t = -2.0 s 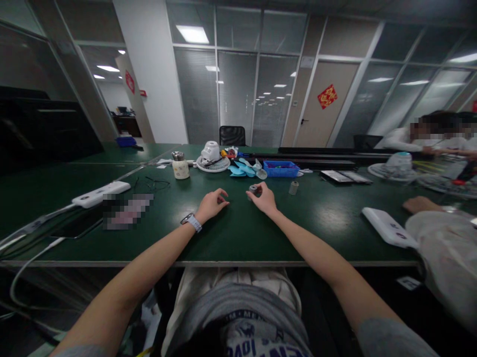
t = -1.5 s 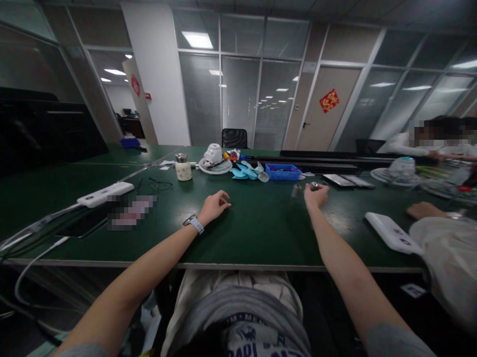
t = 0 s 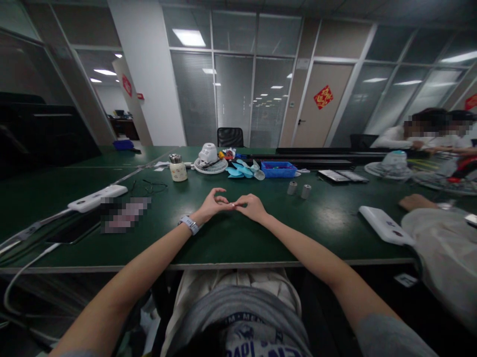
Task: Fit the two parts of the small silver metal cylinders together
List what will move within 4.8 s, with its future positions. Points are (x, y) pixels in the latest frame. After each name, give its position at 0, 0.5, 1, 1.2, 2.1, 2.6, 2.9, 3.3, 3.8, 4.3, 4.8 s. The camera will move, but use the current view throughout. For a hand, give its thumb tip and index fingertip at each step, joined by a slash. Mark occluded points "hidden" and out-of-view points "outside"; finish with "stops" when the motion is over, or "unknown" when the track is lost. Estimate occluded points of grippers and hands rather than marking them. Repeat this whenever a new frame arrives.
silver metal cylinder: (292, 188) (292, 188) (292, 188) (292, 188) (250, 196) (240, 199) (237, 202) (244, 201) (244, 201) (244, 199) (265, 193)
tiny metal cylinder insert: hidden hidden hidden hidden hidden hidden (230, 187) (227, 196) (223, 206) stops
left hand: (233, 207)/(225, 192) (234, 204)/(225, 192) (234, 205)/(226, 193) (234, 205)/(226, 193) (234, 203)/(227, 193) (239, 198)/(235, 189) (231, 188)/(224, 184) (224, 197)/(218, 196) (217, 200)/(211, 205) stops
right hand: (232, 207)/(231, 206) (306, 182)/(307, 181) (308, 186)/(308, 186) (304, 183)/(309, 181) (245, 195)/(254, 197) (232, 203)/(240, 203) (231, 203)/(241, 202) (237, 199)/(248, 200) (236, 208)/(245, 202) (240, 205)/(239, 192) (264, 196)/(262, 194)

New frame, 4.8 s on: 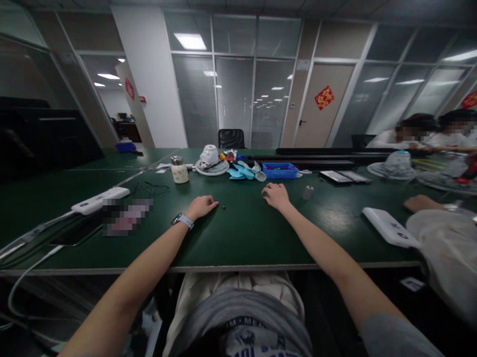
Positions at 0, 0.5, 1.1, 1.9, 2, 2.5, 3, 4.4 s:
silver metal cylinder: (308, 192) (308, 192) (308, 192) hidden hidden hidden hidden (240, 200)
silver metal cylinder: (267, 194) (282, 193) (299, 191) stops
tiny metal cylinder insert: (224, 208) (224, 208) (225, 207) (301, 183) (300, 183) hidden hidden hidden
left hand: (219, 203)/(213, 207) (219, 203)/(214, 207) (219, 203)/(213, 207) (219, 203)/(214, 207) (219, 203)/(214, 207) (219, 203)/(214, 207) (219, 203)/(214, 207) (241, 196)/(240, 189)
right hand: (265, 197)/(264, 195) (286, 191)/(282, 186) (227, 206)/(223, 206) (303, 183)/(301, 181) (303, 183)/(301, 181) (305, 184)/(308, 181) (314, 184)/(320, 181) (234, 208)/(236, 190)

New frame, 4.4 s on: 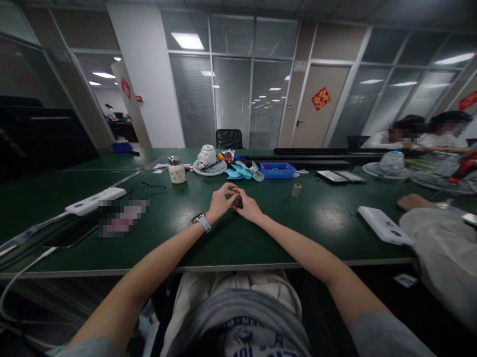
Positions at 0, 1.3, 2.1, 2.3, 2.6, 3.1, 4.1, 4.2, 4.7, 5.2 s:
silver metal cylinder: (238, 200) (239, 200) (305, 198) (308, 195) (309, 195) (311, 194) stops
tiny metal cylinder insert: hidden (218, 205) (218, 205) (218, 205) (218, 205) (218, 205) (316, 185) (315, 185) hidden hidden
left hand: (238, 195)/(237, 189) (204, 189)/(208, 198) (206, 190)/(209, 199) stops
right hand: (232, 208)/(234, 190) (234, 204)/(230, 200) (304, 199)/(301, 197) (309, 195)/(306, 192) (309, 185)/(314, 173) (220, 220)/(218, 208) (318, 184)/(318, 182) (317, 185)/(318, 183) (312, 188)/(314, 186) (314, 188)/(315, 188)

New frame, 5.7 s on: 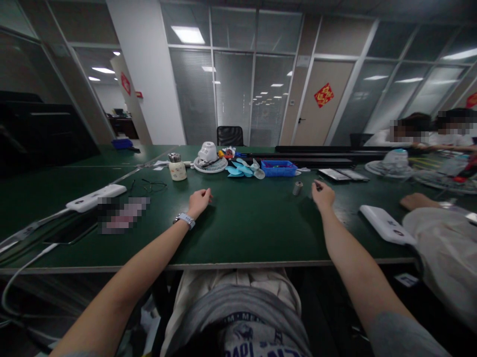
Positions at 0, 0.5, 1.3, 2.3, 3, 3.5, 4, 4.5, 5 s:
silver metal cylinder: (297, 188) (297, 188) (297, 188) (242, 202) (246, 198) stops
left hand: (210, 189)/(212, 198) (210, 189)/(212, 198) (210, 189)/(212, 198) (236, 197)/(236, 189) (224, 201)/(219, 194) (213, 188)/(212, 189) stops
right hand: (315, 184)/(316, 181) (317, 185)/(316, 180) (296, 184)/(304, 183) (231, 205)/(237, 202) (240, 202)/(247, 198) (239, 203)/(246, 199) (240, 204)/(246, 194) stops

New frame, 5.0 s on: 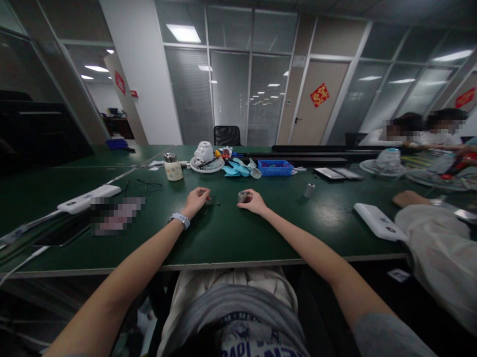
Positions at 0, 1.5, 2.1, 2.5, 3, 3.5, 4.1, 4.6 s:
right hand: (237, 206)/(241, 194) (247, 188)/(240, 197) (243, 190)/(240, 194) (249, 188)/(239, 193) (246, 188)/(242, 194) (247, 187)/(239, 192) (248, 189)/(240, 193) (245, 191)/(240, 193)

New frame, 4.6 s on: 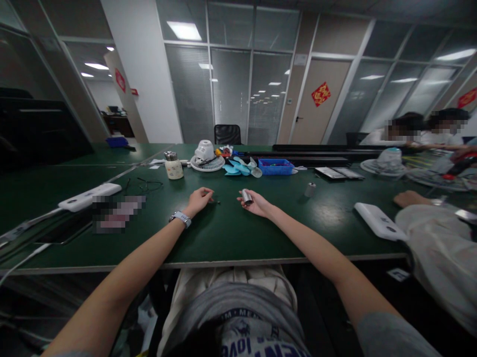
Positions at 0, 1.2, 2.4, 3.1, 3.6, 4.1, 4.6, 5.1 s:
silver metal cylinder: (247, 196) (267, 183) (292, 187) stops
tiny metal cylinder insert: (219, 202) (219, 202) hidden (276, 177) (295, 173) hidden hidden hidden
right hand: (246, 190)/(240, 192) (261, 185)/(267, 178) (217, 212)/(214, 204) (276, 177)/(276, 179) (296, 176)/(296, 176) (294, 180)/(294, 179) (294, 180)/(294, 179) (299, 176)/(300, 175)

